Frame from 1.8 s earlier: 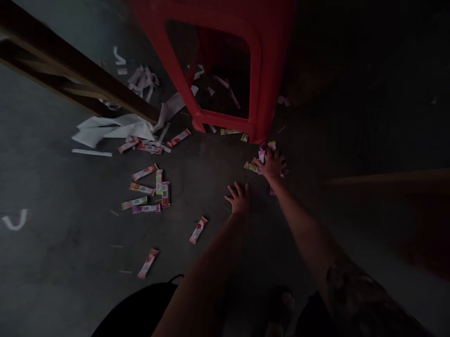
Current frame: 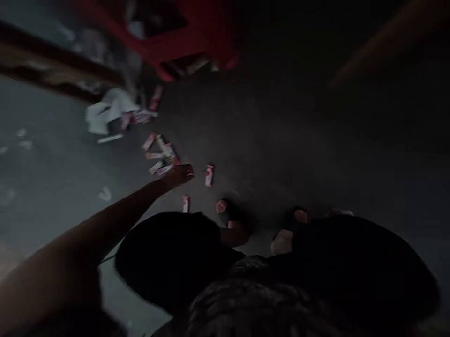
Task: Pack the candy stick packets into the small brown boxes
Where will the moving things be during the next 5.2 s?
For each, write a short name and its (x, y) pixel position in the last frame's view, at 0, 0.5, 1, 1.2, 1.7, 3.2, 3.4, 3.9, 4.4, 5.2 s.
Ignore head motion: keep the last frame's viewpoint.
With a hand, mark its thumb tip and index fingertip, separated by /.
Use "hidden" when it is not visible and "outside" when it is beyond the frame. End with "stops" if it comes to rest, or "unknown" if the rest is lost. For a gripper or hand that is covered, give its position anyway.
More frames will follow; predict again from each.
bunch of mostly purple candy stick packets: hidden hidden (245, 131) (226, 140) (232, 140) (173, 107) (153, 106) (123, 128) (140, 144) hidden
bunch of pink and green candy stick packets: (160, 154) (160, 154) (160, 154) (160, 154) (159, 148) (167, 144) (174, 142) (180, 152) (181, 152) (176, 152)
left hand: (192, 174)/(191, 175) (203, 178)/(204, 176) (180, 200)/(180, 198) (154, 177)/(156, 180) (151, 151)/(145, 144) (174, 152)/(163, 149) (175, 154)/(170, 152) (172, 158)/(178, 157) (173, 159)/(178, 158) (170, 156)/(174, 157)

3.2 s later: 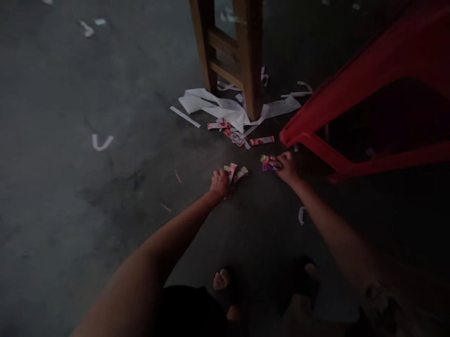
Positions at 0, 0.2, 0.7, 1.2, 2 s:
bunch of mostly purple candy stick packets: (271, 163) (257, 148) (217, 134) (220, 159) hidden
bunch of pink and green candy stick packets: (233, 174) (240, 178) (235, 187) stops
left hand: (234, 186)/(226, 174) (232, 188)/(229, 181) (226, 188)/(227, 188) (225, 189)/(226, 188) (227, 186)/(225, 185)
right hand: (275, 166)/(275, 161) (263, 154)/(260, 147) (225, 145)/(225, 124) (228, 158)/(225, 157) unknown

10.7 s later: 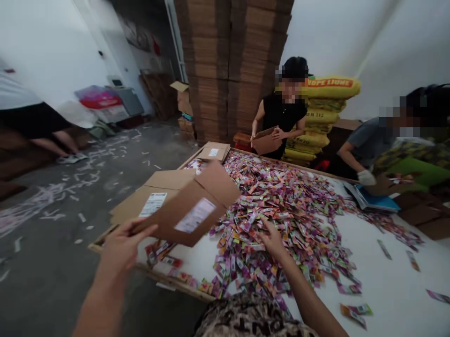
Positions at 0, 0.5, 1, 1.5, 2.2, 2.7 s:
small brown box with white label: (191, 206) (271, 273) (277, 276) (287, 280) (291, 289) (293, 294)
left hand: (158, 224)/(151, 221) (252, 265)/(250, 257) (259, 270)/(255, 258) (282, 298)/(280, 270) (287, 299)/(283, 282) (292, 287)/(289, 276)
right hand: (259, 235)/(258, 223) (301, 262)/(302, 259) (305, 267)/(308, 262) (296, 291)/(307, 276) (300, 296)/(299, 291) (302, 285)/(302, 292)

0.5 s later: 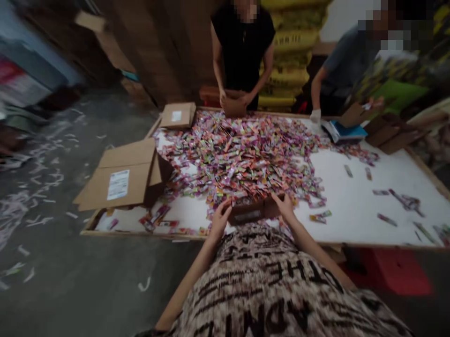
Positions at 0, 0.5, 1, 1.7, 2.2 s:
small brown box with white label: (252, 210) (257, 211) (267, 211) (270, 216) (272, 219)
left hand: (230, 208)/(230, 203) (240, 210)/(236, 203) (258, 223)/(257, 206) (264, 222)/(261, 214) (269, 215)/(267, 208)
right hand: (273, 196)/(276, 193) (277, 199)/(282, 195) (273, 217)/(282, 205) (275, 218)/(274, 216) (278, 211)/(278, 216)

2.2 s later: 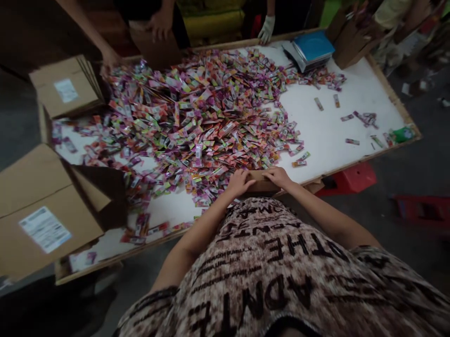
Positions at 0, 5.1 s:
small brown box with white label: (259, 182) (242, 158)
left hand: (254, 181)/(251, 175) (228, 166)/(231, 165)
right hand: (262, 173)/(263, 177) (252, 150)/(248, 137)

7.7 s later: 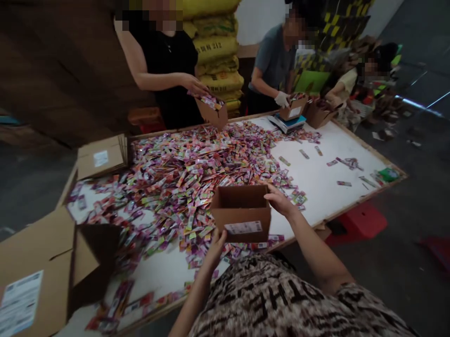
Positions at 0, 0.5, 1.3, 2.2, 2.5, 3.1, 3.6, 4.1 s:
small brown box with white label: (242, 213) (272, 220) (269, 222) (235, 246) (238, 226) (234, 236) (225, 227) (210, 256)
handful of colorful candy stick packets: hidden hidden hidden (259, 166) (238, 169) (234, 199) (221, 208) (206, 253)
left hand: (227, 228)/(225, 224) (274, 230)/(271, 216) (271, 221)/(270, 223) (233, 235)/(222, 240) (235, 219)/(228, 222) (229, 236)/(227, 235) (209, 233)/(214, 230) (181, 275)/(203, 258)
right hand: (263, 194)/(258, 183) (281, 207)/(280, 204) (278, 221)/(272, 218) (259, 159)/(259, 162) (238, 166)/(238, 164) (235, 209)/(234, 208) (217, 207)/(212, 200) (235, 196)/(235, 199)

